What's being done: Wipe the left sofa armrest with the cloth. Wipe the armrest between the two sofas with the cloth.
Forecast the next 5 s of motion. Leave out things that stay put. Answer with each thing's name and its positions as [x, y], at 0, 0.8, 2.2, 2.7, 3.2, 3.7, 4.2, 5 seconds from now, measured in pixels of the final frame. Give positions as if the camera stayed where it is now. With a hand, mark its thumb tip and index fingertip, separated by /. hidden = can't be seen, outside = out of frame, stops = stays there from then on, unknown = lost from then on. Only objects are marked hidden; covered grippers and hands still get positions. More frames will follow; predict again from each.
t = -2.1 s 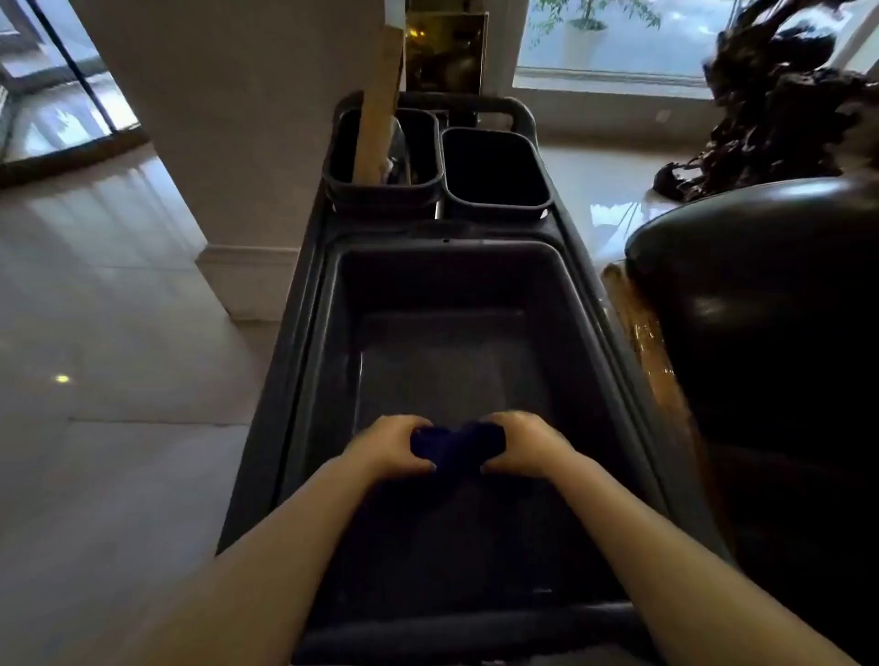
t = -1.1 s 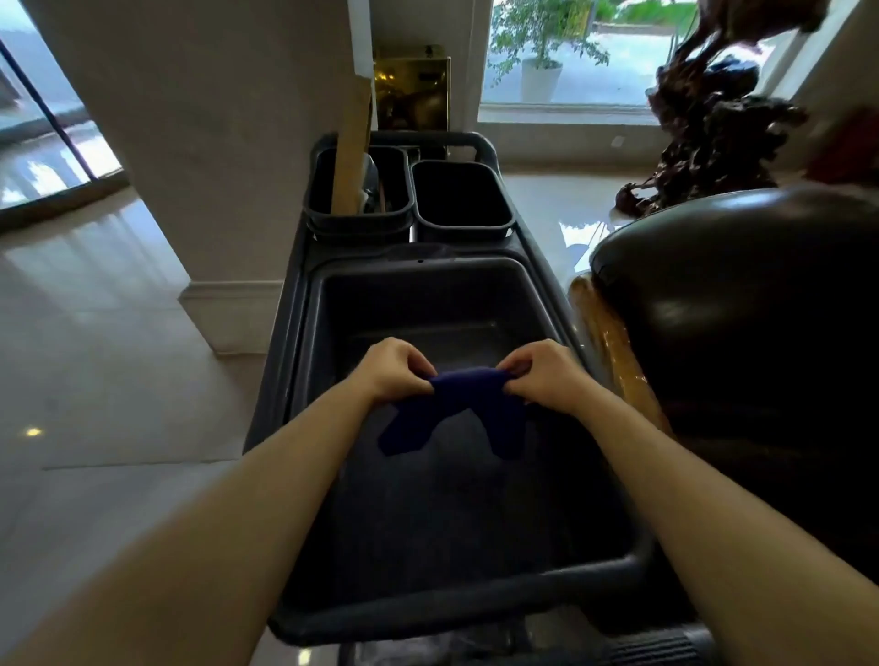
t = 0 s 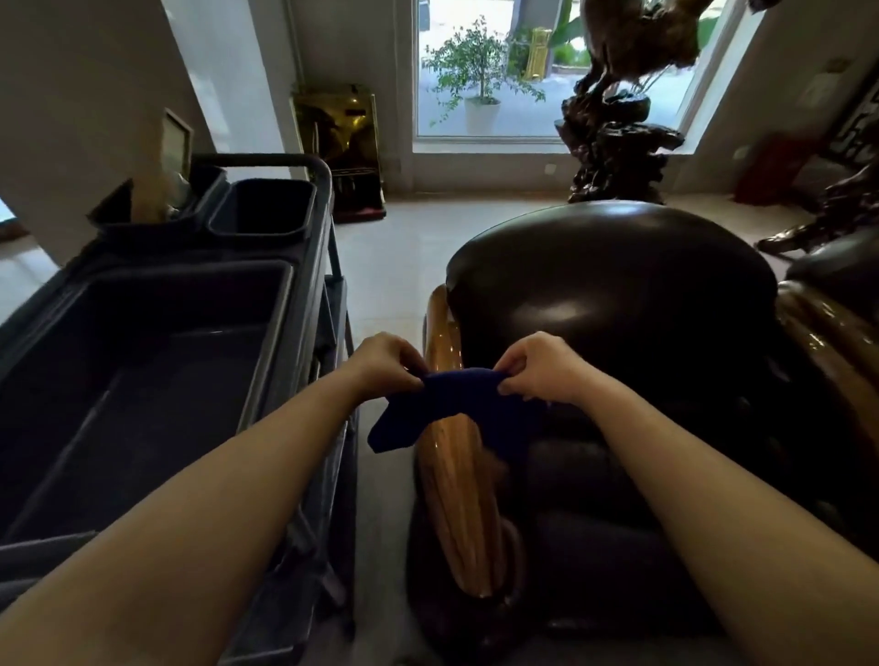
blue cloth: [460, 397] [461, 443] [452, 406] [449, 366] [449, 340] [444, 325] [450, 352] [599, 267]
left hand: [424, 387]/[432, 378] [430, 437]/[442, 429] [450, 424]/[448, 399] [447, 381]/[447, 355] [443, 346]/[441, 324] [443, 334]/[439, 314] [440, 343]/[444, 339] [576, 240]/[588, 231]
right hand: [496, 392]/[488, 378] [489, 440]/[485, 428] [461, 421]/[468, 395] [452, 377]/[458, 353] [455, 344]/[458, 325] [450, 324]/[452, 310] [461, 345]/[458, 341] [645, 252]/[630, 241]

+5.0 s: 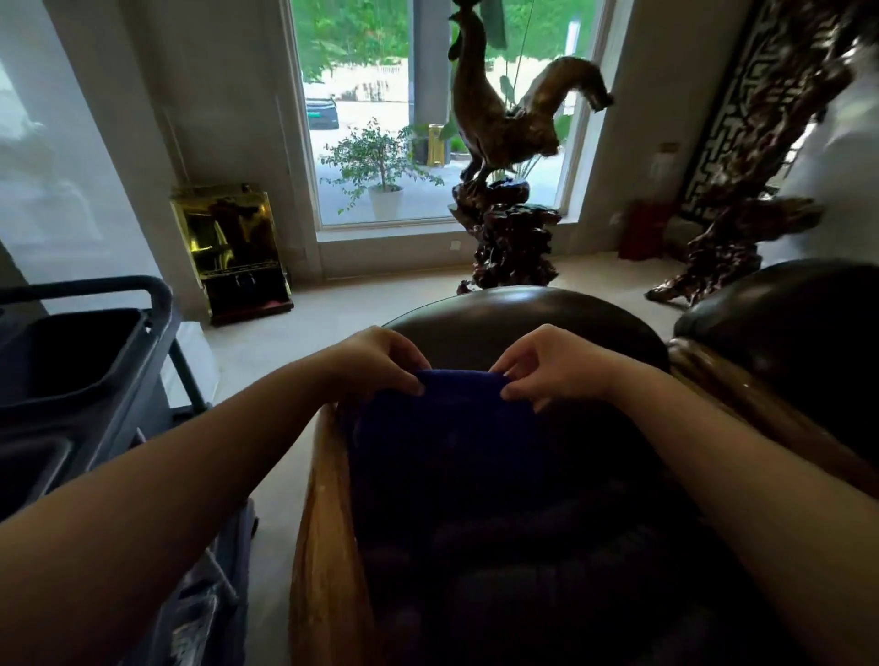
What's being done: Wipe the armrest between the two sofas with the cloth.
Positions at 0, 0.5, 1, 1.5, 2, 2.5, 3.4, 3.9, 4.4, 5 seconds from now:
blue cloth: [450, 423] outside outside outside outside [828, 464] [801, 476] [757, 440] [737, 418] [705, 397]
left hand: [418, 390]/[431, 376] outside outside outside outside [813, 470]/[812, 461] [800, 494]/[778, 473] [753, 443]/[732, 424] [738, 426]/[725, 402] [714, 406]/[687, 378]
right hand: [503, 397]/[484, 384] outside outside outside outside [843, 457]/[827, 454] [809, 484]/[808, 457] [756, 434]/[755, 410] [740, 419]/[738, 397] [714, 403]/[697, 382]

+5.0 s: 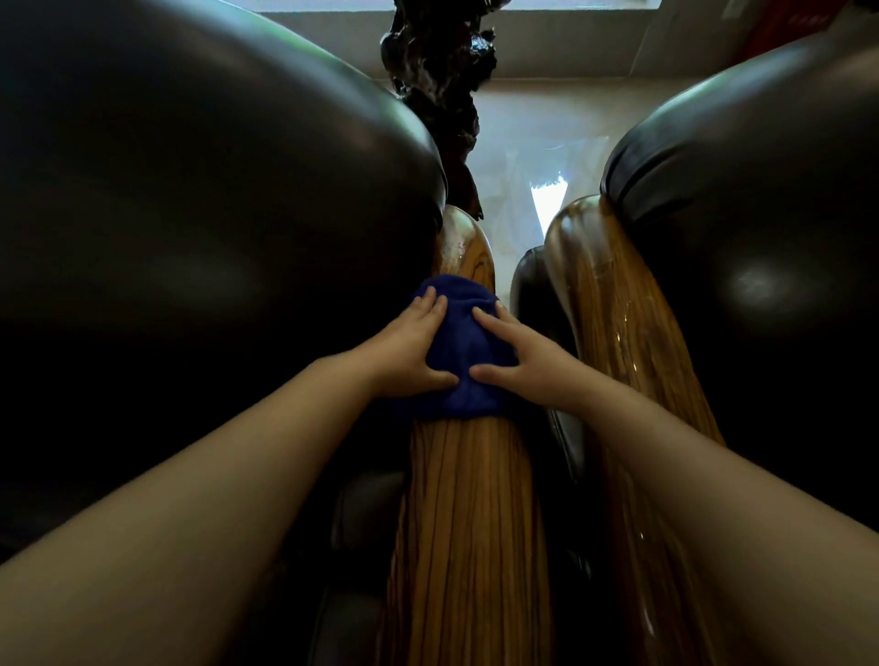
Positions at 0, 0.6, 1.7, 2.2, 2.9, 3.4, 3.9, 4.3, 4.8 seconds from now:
blue cloth: [460, 346] [472, 412] hidden outside outside outside outside [705, 486] [665, 399]
left hand: [457, 377]/[442, 288] [456, 425]/[468, 385] unknown
right hand: [465, 369]/[470, 303] [494, 428]/[485, 387] unknown

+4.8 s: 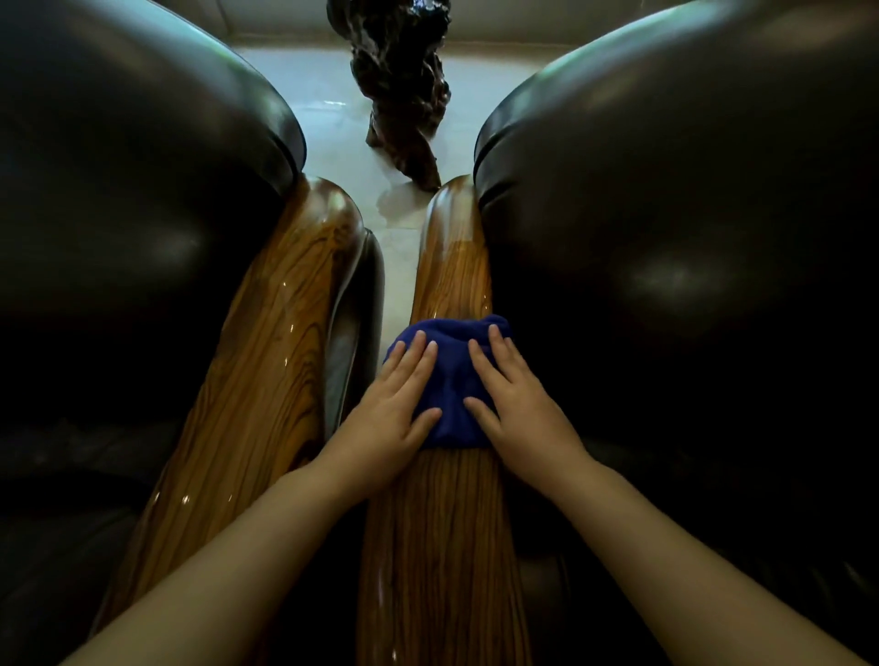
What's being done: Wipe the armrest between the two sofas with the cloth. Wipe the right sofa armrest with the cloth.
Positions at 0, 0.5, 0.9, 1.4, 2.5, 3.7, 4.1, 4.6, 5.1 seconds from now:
blue cloth: [450, 380] [458, 306] [474, 423] hidden hidden outside outside outside outside
left hand: [445, 405]/[435, 335] [448, 326]/[439, 266] [438, 395]/[454, 376] unknown
right hand: [462, 393]/[471, 330] [472, 314]/[477, 271] [499, 408]/[487, 383] unknown

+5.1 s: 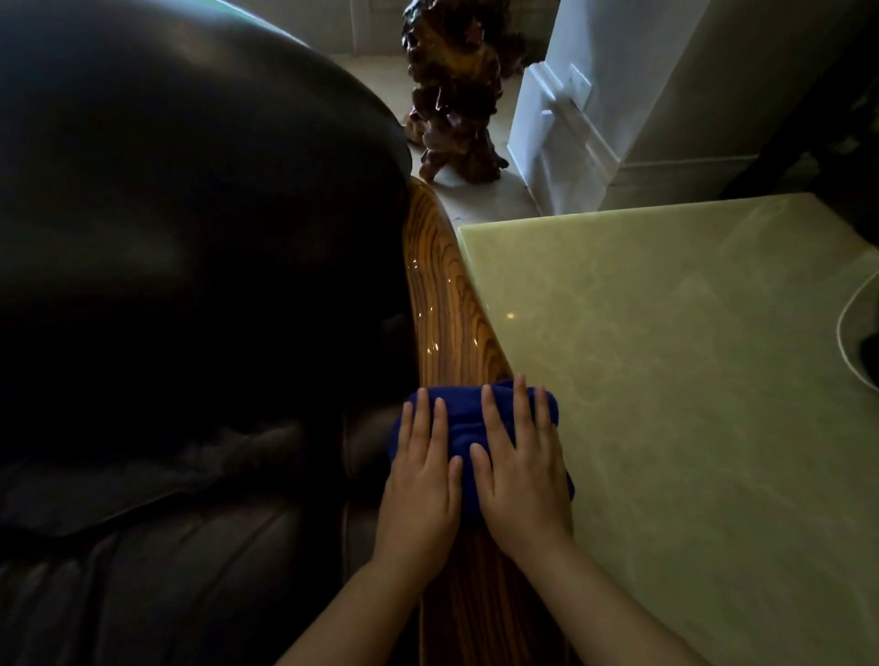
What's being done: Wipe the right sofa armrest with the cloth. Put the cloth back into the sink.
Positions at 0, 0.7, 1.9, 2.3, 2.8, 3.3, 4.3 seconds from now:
blue cloth: [467, 442] [450, 317] [452, 319] [451, 285] hidden hidden hidden
left hand: [457, 451]/[433, 396] [448, 326]/[423, 272] [434, 337]/[436, 301] [398, 278]/[417, 256] unknown
right hand: [475, 441]/[493, 383] [454, 319]/[474, 265] [477, 324]/[464, 294] [488, 252]/[464, 237] unknown

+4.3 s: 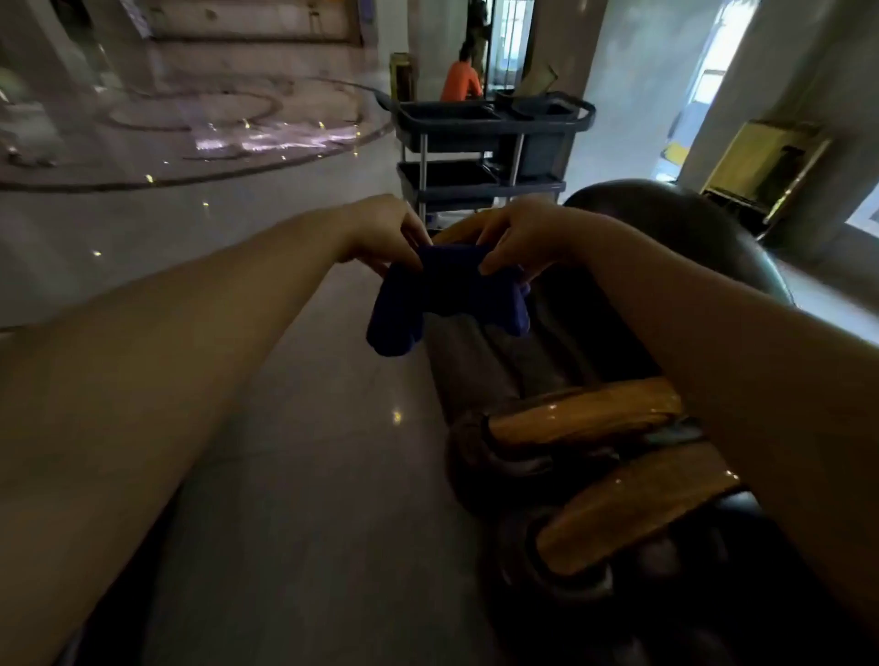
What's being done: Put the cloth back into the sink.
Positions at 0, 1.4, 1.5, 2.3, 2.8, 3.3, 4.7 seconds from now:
blue cloth: [450, 286] [293, 112] [294, 110] [323, 80] [363, 73] [380, 63] [434, 106]
left hand: [419, 266]/[438, 255] [279, 105]/[287, 102] [281, 102]/[288, 99] [317, 73]/[321, 69] [360, 66]/[362, 62] [380, 57]/[383, 55] [432, 101]/[438, 101]
right hand: [482, 272]/[473, 257] [305, 104]/[303, 102] [306, 101]/[304, 98] [333, 76]/[331, 71] [370, 68]/[373, 68] [384, 59]/[389, 59] [437, 106]/[442, 106]

